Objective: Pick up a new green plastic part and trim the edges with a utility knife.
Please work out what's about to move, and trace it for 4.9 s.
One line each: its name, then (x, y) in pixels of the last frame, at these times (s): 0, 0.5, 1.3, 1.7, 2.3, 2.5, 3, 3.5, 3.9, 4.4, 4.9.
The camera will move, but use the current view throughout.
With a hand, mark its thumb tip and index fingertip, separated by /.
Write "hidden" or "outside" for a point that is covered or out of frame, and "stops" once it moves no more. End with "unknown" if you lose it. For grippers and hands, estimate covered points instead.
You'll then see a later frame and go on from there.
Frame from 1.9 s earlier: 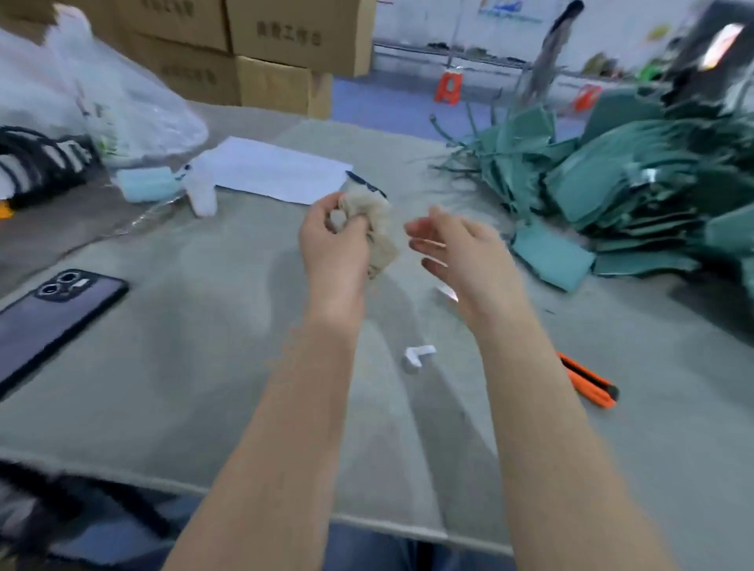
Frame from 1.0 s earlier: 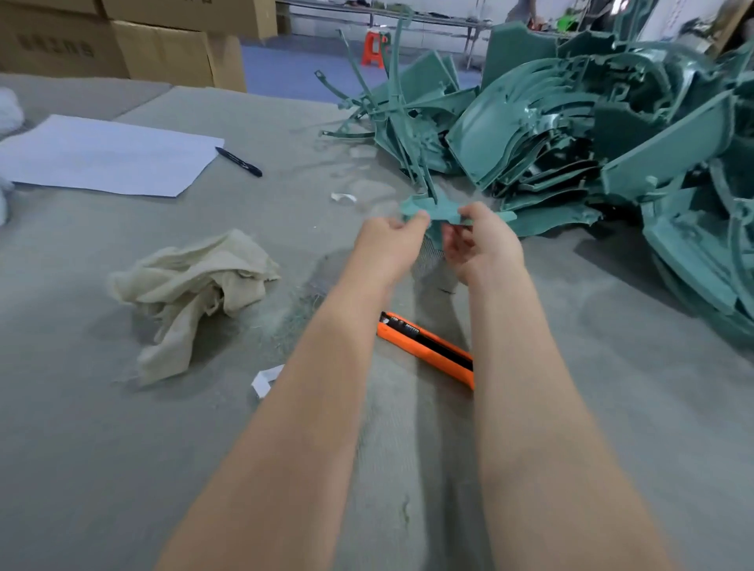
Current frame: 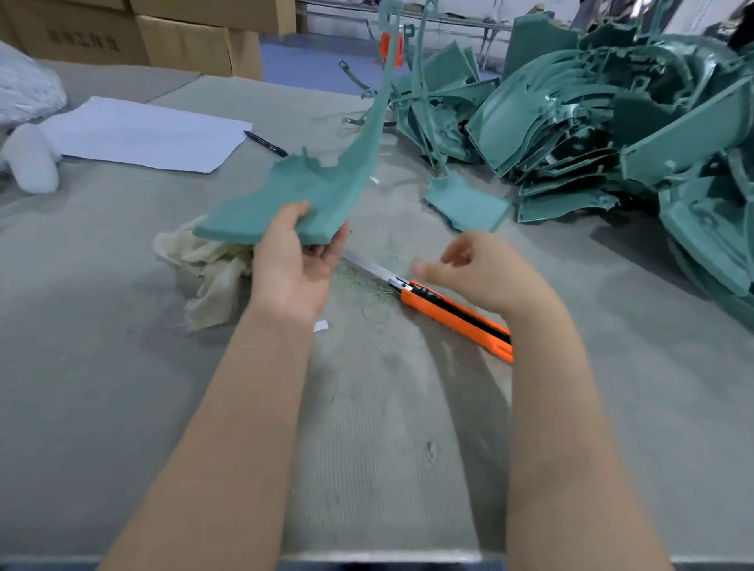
green plastic part with curved arm: (300, 198) (297, 196) (328, 221) (328, 229) (324, 226) (329, 220) (338, 210) (341, 201) (325, 198) (319, 191) (342, 180)
orange utility knife: (442, 308) (457, 285) (521, 206) (522, 208) (503, 209) (468, 214) (436, 217) (409, 223) (377, 234) (380, 227) (412, 223)
left hand: (318, 204)/(314, 195) (299, 201)/(300, 192) (305, 219)/(311, 220) (301, 228)/(311, 226) (295, 228)/(310, 223) (298, 226)/(313, 219) (311, 220)/(317, 217) (323, 211)/(330, 204) (317, 203)/(328, 198) (311, 202)/(324, 192) (327, 196)/(334, 188)
right hand: (409, 265)/(440, 266) (434, 251)/(457, 276) (529, 161)/(519, 230) (525, 162)/(517, 234) (499, 169)/(507, 236) (458, 182)/(471, 242) (423, 190)/(444, 245) (394, 195)/(427, 250) (353, 213)/(392, 266) (359, 204)/(388, 264) (402, 192)/(434, 248)

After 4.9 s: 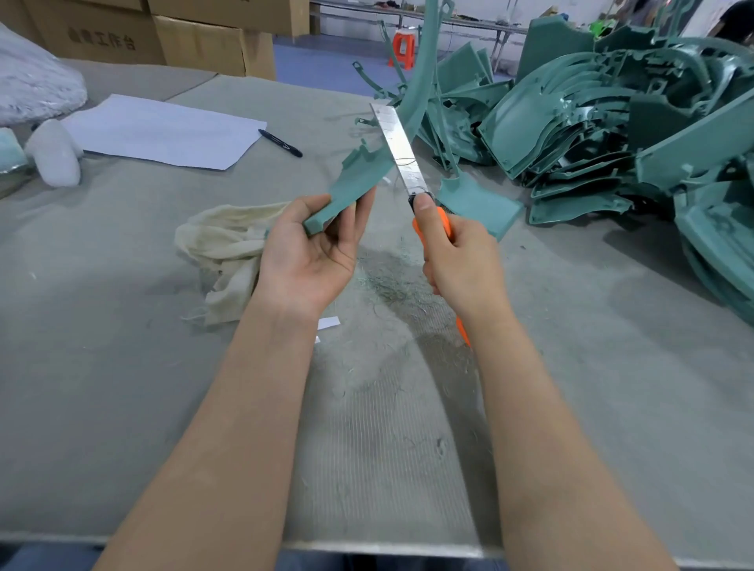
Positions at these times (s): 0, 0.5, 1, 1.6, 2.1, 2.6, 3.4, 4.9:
green plastic part with curved arm: (357, 179) (345, 170) (339, 170) (382, 196) (374, 201) (397, 193) (378, 199) (387, 185)
orange utility knife: (431, 220) (357, 264) (458, 219) (465, 212) (442, 232) (389, 260) (446, 214) (408, 234)
left hand: (342, 194)/(351, 186) (338, 193)/(350, 178) (353, 194)/(349, 180) (373, 232)/(377, 227) (368, 234)/(368, 231) (357, 240)/(371, 251) (365, 226)/(371, 221) (362, 236)/(363, 243)
right hand: (417, 191)/(447, 248) (324, 252)/(377, 285) (451, 182)/(438, 225) (447, 183)/(442, 211) (427, 205)/(425, 241) (369, 232)/(355, 261) (421, 196)/(434, 233) (373, 228)/(393, 258)

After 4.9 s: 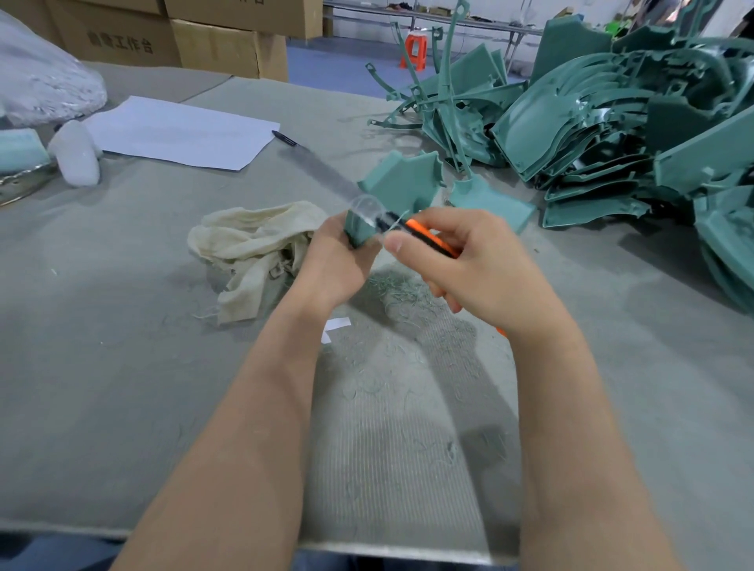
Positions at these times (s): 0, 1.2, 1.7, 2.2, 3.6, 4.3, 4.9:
green plastic part with curved arm: (401, 186) (388, 198) (386, 200) (397, 184) (446, 188) (339, 152) (349, 165)
orange utility knife: (422, 235) (462, 212) (462, 219) (431, 224) (538, 195) (471, 208) (472, 213)
left hand: (375, 237)/(375, 244) (376, 227)/(374, 231) (373, 229)/(371, 233) (377, 233)/(379, 247) (462, 263)/(400, 154) (325, 164)/(327, 161) (331, 173)/(333, 169)
right hand: (387, 229)/(407, 259) (432, 194)/(441, 233) (430, 208)/(446, 241) (394, 217)/(410, 247) (494, 198)/(490, 168) (457, 179)/(465, 240) (456, 186)/(469, 244)

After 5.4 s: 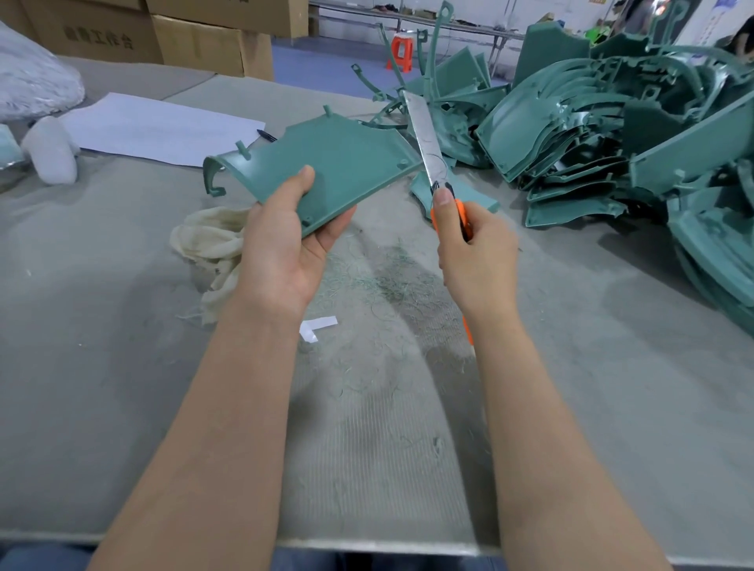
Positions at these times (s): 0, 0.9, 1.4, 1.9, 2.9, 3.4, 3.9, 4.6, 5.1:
green plastic part with curved arm: (336, 162) (329, 165) (323, 154) (324, 159) (309, 161) (313, 156) (307, 156) (310, 149) (275, 125)
orange utility knife: (454, 214) (448, 220) (371, 242) (439, 218) (422, 224) (408, 222) (395, 222) (407, 230) (364, 246)
left hand: (315, 172)/(317, 165) (314, 174)/(315, 170) (311, 174)/(320, 167) (310, 174)/(315, 166) (298, 171)/(304, 166) (303, 166)/(307, 159) (303, 165)/(315, 163) (297, 163)/(310, 154) (261, 144)/(299, 129)
right hand: (441, 186)/(450, 246) (430, 195)/(449, 249) (342, 227)/(374, 270) (419, 196)/(442, 249) (401, 203)/(428, 253) (389, 203)/(412, 253) (368, 206)/(395, 253) (381, 213)/(414, 259) (337, 233)/(376, 275)

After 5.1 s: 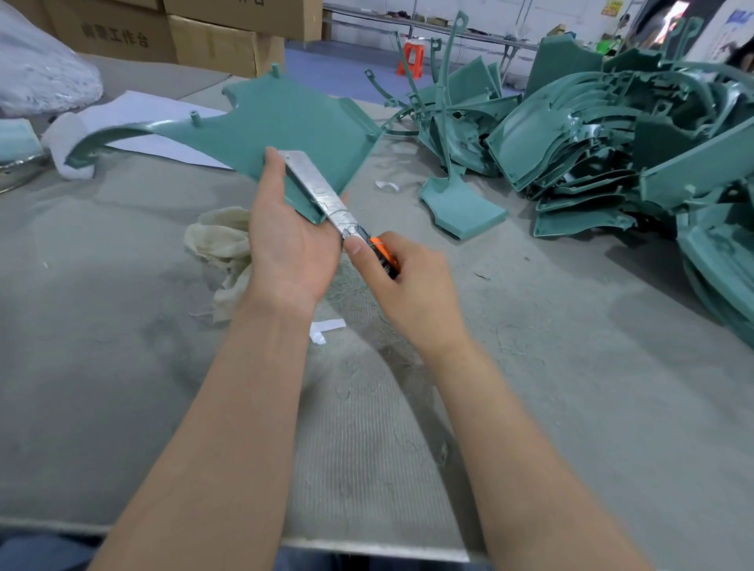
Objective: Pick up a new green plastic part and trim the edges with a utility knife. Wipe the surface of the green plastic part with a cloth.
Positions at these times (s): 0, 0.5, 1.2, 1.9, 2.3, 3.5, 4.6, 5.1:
beige cloth rag: (220, 247) (220, 247) (220, 247) (220, 247) (220, 247) (401, 93) (453, 214) (421, 232)
green plastic part with curved arm: (295, 130) (280, 137) (412, 158) (341, 153) (339, 153) (224, 142) (363, 134) (388, 167)
orange utility knife: (377, 251) (416, 264) (439, 291) (491, 266) (474, 288) (496, 306) stops
left hand: (279, 147)/(318, 134) (284, 158)/(297, 141) (363, 172)/(400, 171) (310, 162)/(340, 168) (350, 179)/(347, 162) (261, 161)/(254, 148) (343, 159)/(368, 149) (356, 174)/(385, 169)
right hand: (350, 236)/(387, 279) (398, 223)/(401, 269) (400, 256)/(398, 260) (466, 254)/(472, 249) (460, 290)/(474, 292) (479, 100)/(467, 58) (475, 187)/(458, 189) (406, 224)/(395, 197)

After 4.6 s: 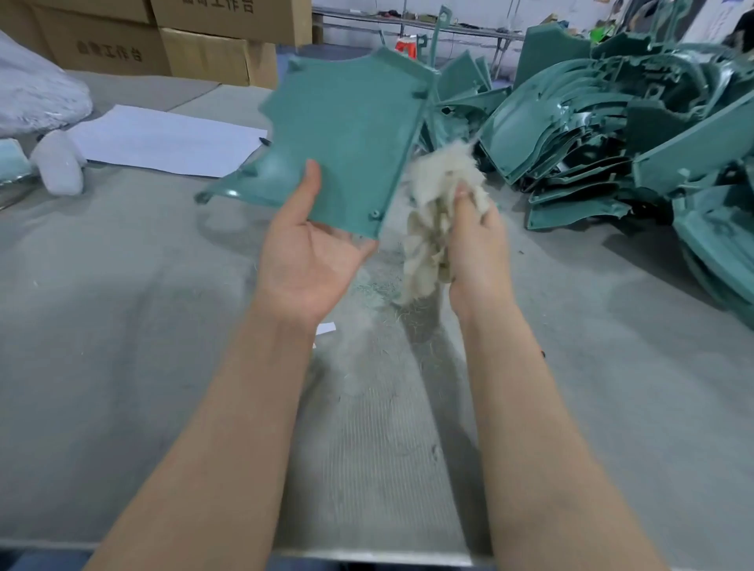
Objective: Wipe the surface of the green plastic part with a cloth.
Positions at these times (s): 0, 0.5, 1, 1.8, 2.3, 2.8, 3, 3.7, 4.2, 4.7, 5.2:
beige cloth rag: (436, 212) (401, 232) (374, 216) (434, 178) (510, 218) (486, 252) (489, 209) (479, 166) (483, 188) (420, 155) (504, 217)
green plastic part with curved arm: (342, 135) (370, 167) (338, 154) (379, 175) (401, 195) (405, 221) (409, 221) (402, 218) (374, 203) (366, 193) (364, 189)
left hand: (323, 162)/(347, 150) (338, 176)/(368, 170) (300, 164)/(315, 148) (374, 187)/(394, 180) (382, 192)/(396, 181) (384, 196)/(404, 201) (397, 196)/(417, 197) (357, 176)/(387, 182) (324, 163)/(352, 163) (325, 165)/(365, 169) (303, 152)/(339, 146)
right hand: (460, 183)/(445, 185) (391, 224)/(380, 197) (429, 201)/(418, 201) (425, 211)/(443, 163) (518, 211)/(507, 206) (505, 199)/(484, 221) (514, 160)/(504, 146) (487, 185)/(476, 174) (494, 166)/(501, 165) (410, 228)/(408, 176) (507, 218)/(503, 213)

